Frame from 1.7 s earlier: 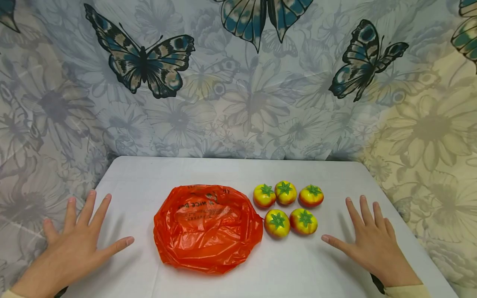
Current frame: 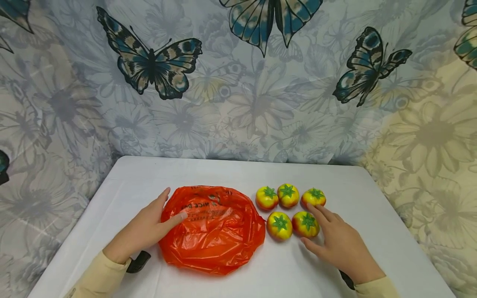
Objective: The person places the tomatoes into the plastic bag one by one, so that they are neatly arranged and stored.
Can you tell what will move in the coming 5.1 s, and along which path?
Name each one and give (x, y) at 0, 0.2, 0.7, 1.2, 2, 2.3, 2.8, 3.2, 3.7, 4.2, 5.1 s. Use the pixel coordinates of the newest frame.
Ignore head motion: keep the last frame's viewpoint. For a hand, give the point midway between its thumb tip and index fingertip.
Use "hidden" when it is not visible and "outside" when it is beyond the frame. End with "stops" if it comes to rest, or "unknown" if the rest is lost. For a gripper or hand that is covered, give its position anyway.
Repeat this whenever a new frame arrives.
yellow-red tomato: (306, 224) (306, 224) (306, 224) (306, 224) (306, 219) (295, 208) (243, 191) (214, 194) (199, 199) (195, 205) (192, 208)
right hand: (312, 225) (313, 226) (310, 224) (305, 222) (304, 216) (295, 204) (240, 190) (210, 192) (195, 198) (193, 204) (191, 208)

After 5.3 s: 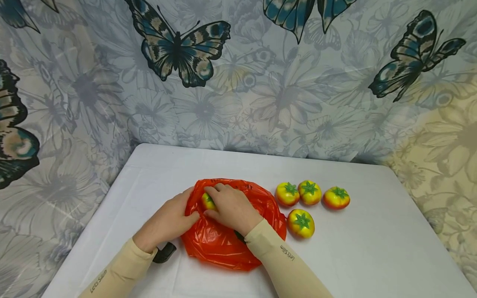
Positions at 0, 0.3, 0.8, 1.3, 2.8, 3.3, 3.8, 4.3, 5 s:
yellow-red tomato: (336, 198) (336, 198) (336, 198) hidden (337, 197) (338, 196) (341, 191) (338, 187) (313, 186)
right hand: (211, 201) (210, 199) (247, 189) (308, 179) (336, 194) (340, 194) (341, 189) (337, 184) (311, 182)

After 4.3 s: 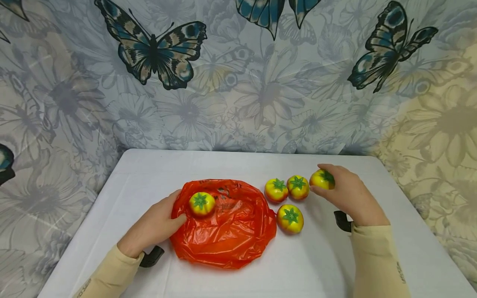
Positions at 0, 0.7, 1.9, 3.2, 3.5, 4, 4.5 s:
yellow-red tomato: (323, 180) (296, 181) (228, 196) (225, 201) stops
right hand: (322, 178) (295, 178) (225, 198) (221, 202) stops

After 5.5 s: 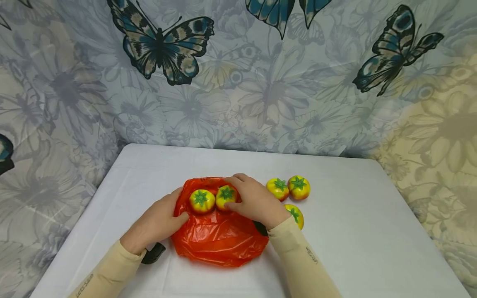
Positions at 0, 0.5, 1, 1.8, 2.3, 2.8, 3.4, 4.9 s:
right hand: (230, 194) (269, 189) (301, 180) (303, 183) stops

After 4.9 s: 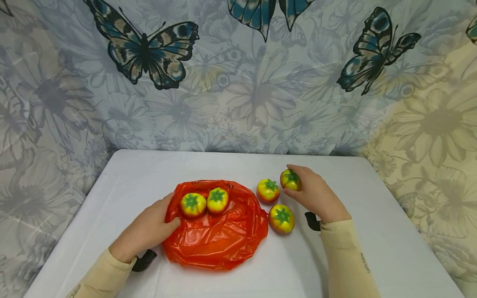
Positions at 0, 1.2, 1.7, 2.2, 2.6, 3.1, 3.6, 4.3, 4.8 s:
yellow-red tomato: (291, 180) (252, 195) (229, 209) (206, 218) (194, 230) (188, 233) (188, 234) (190, 233) (193, 233)
right hand: (293, 178) (250, 194) (227, 211) (204, 220) (191, 233) (186, 234) (187, 234) (192, 234) (224, 223)

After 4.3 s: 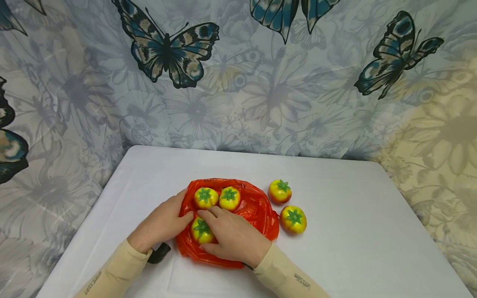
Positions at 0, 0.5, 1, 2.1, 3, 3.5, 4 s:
yellow-red tomato: (293, 220) (293, 220) (293, 220) (294, 219) (298, 209) (284, 200) (257, 203)
right hand: (206, 231) (237, 222) (283, 215) (292, 217) (296, 207) (282, 199) (253, 203)

